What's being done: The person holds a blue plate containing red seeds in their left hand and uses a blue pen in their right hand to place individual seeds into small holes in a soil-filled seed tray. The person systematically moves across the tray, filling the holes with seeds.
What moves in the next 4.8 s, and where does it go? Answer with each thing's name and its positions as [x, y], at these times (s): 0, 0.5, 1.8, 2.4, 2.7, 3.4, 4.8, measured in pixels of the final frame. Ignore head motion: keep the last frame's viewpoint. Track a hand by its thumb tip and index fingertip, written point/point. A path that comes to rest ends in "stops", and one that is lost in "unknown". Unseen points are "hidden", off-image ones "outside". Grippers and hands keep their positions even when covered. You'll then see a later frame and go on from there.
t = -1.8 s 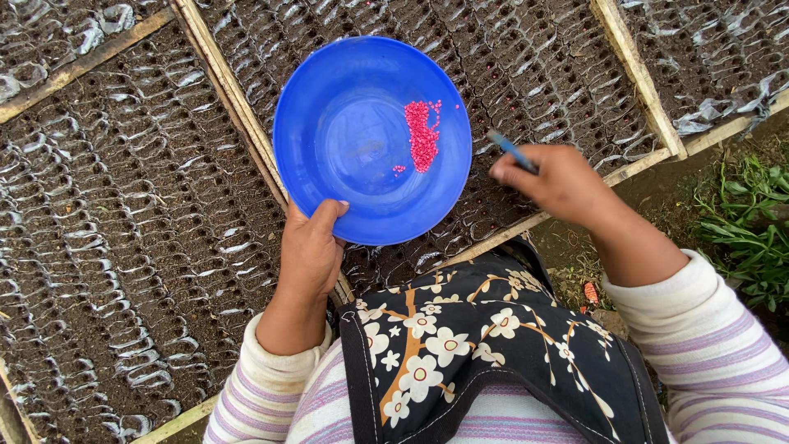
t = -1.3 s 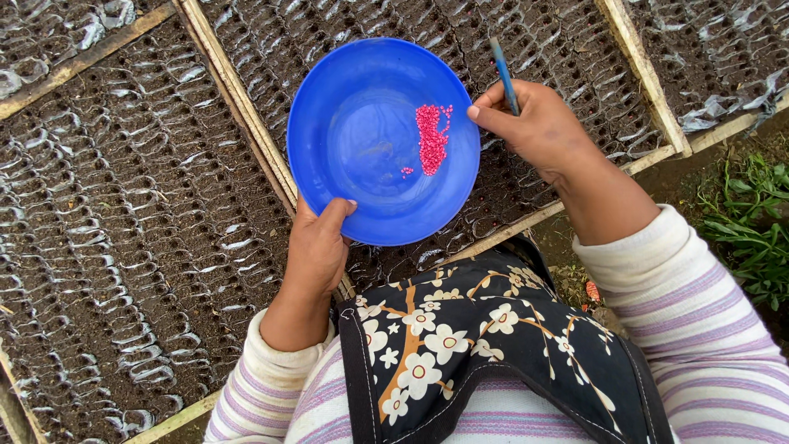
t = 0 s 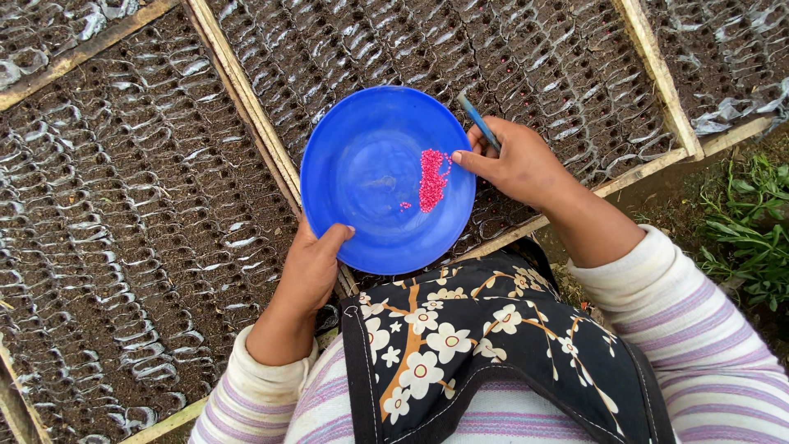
blue plastic plate: [388, 180] [364, 168] [350, 160] [354, 161] [369, 168] [373, 170] [361, 164]
blue pen: [486, 130] [510, 135] [553, 139] [552, 141] [499, 120] [469, 110] [478, 99]
left hand: [347, 229]/[338, 198] [331, 220]/[315, 188] [318, 214]/[302, 188] [321, 215]/[306, 187] [331, 221]/[319, 189] [335, 220]/[322, 187] [328, 217]/[313, 187]
right hand: [460, 157]/[468, 150] [493, 165]/[492, 161] [536, 126]/[516, 154] [538, 125]/[520, 159] [482, 137]/[479, 141] [454, 131]/[456, 129] [466, 120]/[464, 125]

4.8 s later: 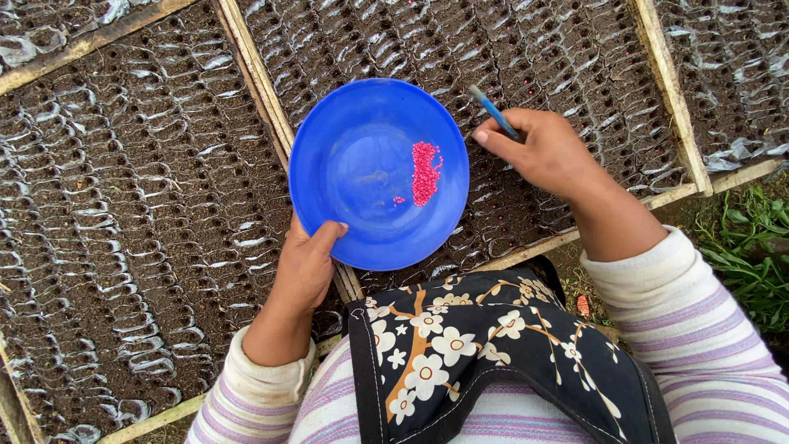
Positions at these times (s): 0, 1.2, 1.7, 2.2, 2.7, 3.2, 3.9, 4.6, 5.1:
blue pen: [501, 121] [500, 115] [500, 103] [541, 51] [528, 74] [532, 69] [532, 66] [530, 75] [467, 113]
right hand: [488, 141]/[485, 144] [485, 131]/[486, 134] [486, 118]/[490, 121] [530, 47]/[505, 75] [506, 74]/[494, 92] [511, 69]/[499, 90] [510, 65]/[498, 86] [510, 74]/[497, 96] [442, 143]/[453, 130]

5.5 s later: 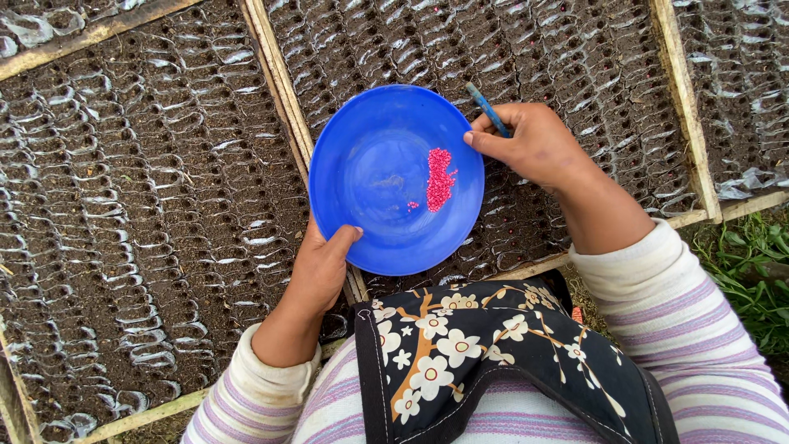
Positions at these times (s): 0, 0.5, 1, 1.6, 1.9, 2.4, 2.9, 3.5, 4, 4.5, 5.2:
blue plastic plate: [396, 180] [386, 176] [385, 175] [383, 173] [387, 175] [380, 171] stops
blue pen: [494, 118] [518, 103] [509, 102] [479, 124] [469, 127] [519, 78] [508, 82] [493, 86] [458, 120] [477, 111] [507, 56]
left hand: [353, 227]/[345, 197] [348, 224]/[335, 194] [349, 220]/[336, 194] [349, 220]/[335, 193] [350, 223]/[337, 195] [346, 220]/[331, 189] stops
right hand: [473, 139]/[474, 138] [497, 116]/[497, 118] [493, 111]/[494, 113] [462, 144]/[464, 141] [449, 151]/[455, 143] [488, 101]/[492, 99] [493, 99]/[493, 102] [477, 105]/[479, 112] [436, 154]/[451, 131] [450, 137]/[455, 127] [481, 75]/[484, 74]

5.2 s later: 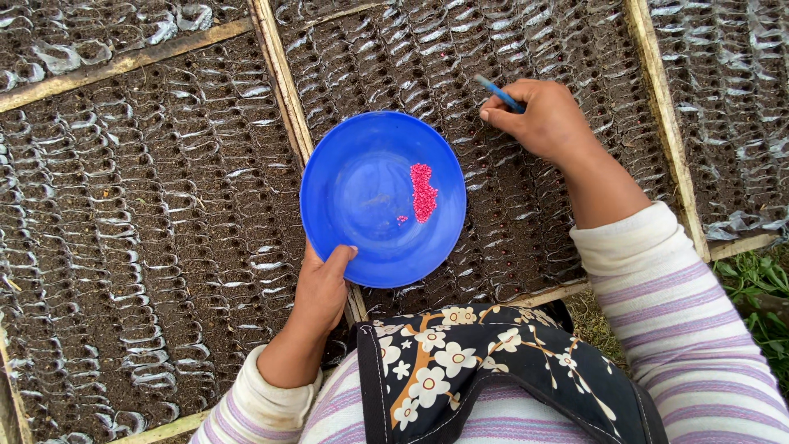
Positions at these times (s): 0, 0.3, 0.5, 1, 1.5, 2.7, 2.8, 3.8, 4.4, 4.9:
blue plastic plate: [383, 200] [382, 200] [382, 199] [382, 198] [382, 199] [380, 196] [380, 196] [374, 192] [370, 171] [365, 163]
blue pen: [507, 100] [498, 101] [498, 91] [499, 90] hidden [478, 150] [477, 151] [510, 62] [493, 66] [492, 73]
left hand: [351, 249]/[337, 214] [350, 248]/[337, 214] [351, 248]/[336, 212] [351, 248]/[334, 210] [351, 247]/[337, 217] [349, 245]/[335, 217] [349, 245]/[335, 217] [346, 241]/[331, 214] [349, 219]/[325, 197] [345, 213]/[320, 190]
right hand: [483, 115]/[485, 115] [480, 114]/[479, 112] [482, 104]/[478, 100] [476, 103]/[478, 103] [429, 196]/[446, 121] [452, 174]/[454, 166] [451, 178]/[454, 170] [486, 82]/[487, 83] [475, 78]/[474, 80] [473, 90]/[475, 90]

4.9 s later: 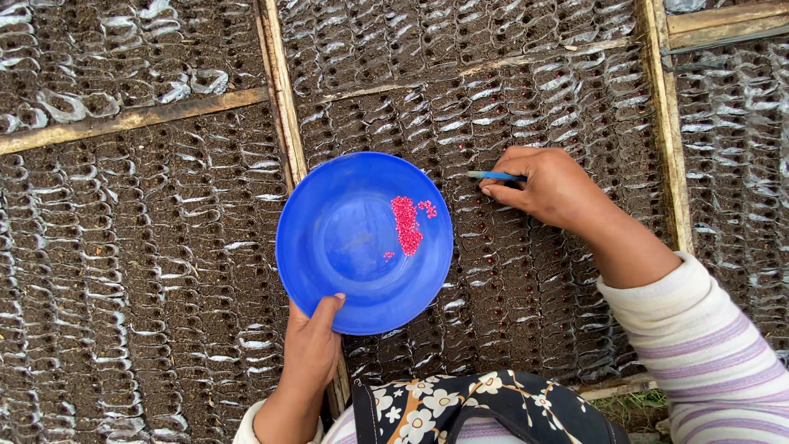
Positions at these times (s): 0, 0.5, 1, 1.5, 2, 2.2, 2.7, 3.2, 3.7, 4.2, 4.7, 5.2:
blue pen: [505, 176] [500, 171] [501, 169] [473, 197] [476, 188] [477, 190] [520, 150] [501, 150] [496, 141] [517, 100] [505, 101] [479, 155]
left hand: [338, 298]/[316, 264] [341, 300]/[321, 264] [343, 300]/[324, 265] [348, 304]/[332, 269] [348, 304]/[331, 268] [349, 304]/[334, 268] [349, 304]/[331, 266] stops
right hand: [484, 190]/[486, 187] [484, 181]/[480, 173] [484, 179]/[483, 173] [447, 221]/[457, 220] [454, 210]/[453, 212] [452, 219]/[456, 213] [488, 170]/[492, 173] [480, 166]/[481, 162] [476, 151]/[476, 147] [499, 97]/[484, 115] [487, 98]/[480, 119] [464, 169]/[466, 176]

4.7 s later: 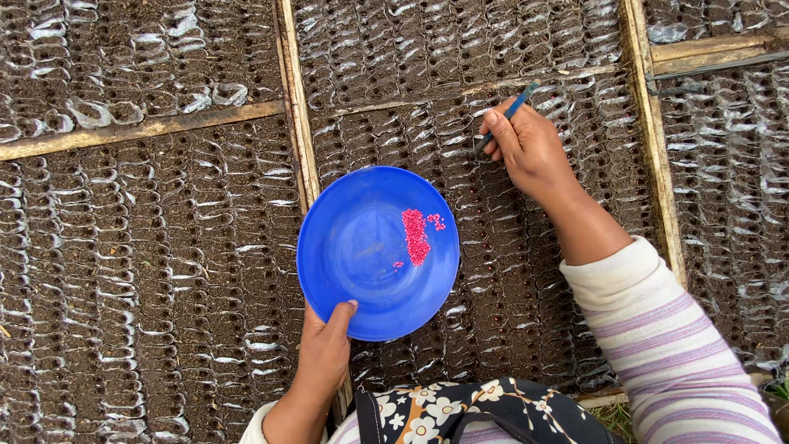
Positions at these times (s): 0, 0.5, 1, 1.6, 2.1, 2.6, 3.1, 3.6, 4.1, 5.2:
blue pen: [505, 117] [481, 166] [467, 195] [477, 178] [483, 129] [484, 115] [486, 110] [485, 104] [460, 191] [491, 152]
right hand: [489, 114]/[482, 133] [467, 179]/[469, 186] [446, 223]/[452, 219] [454, 200]/[455, 201] [477, 142]/[480, 141] [479, 126]/[479, 125] [476, 121]/[476, 118] [471, 121]/[467, 117] [445, 222]/[459, 216] [474, 170]/[471, 175]

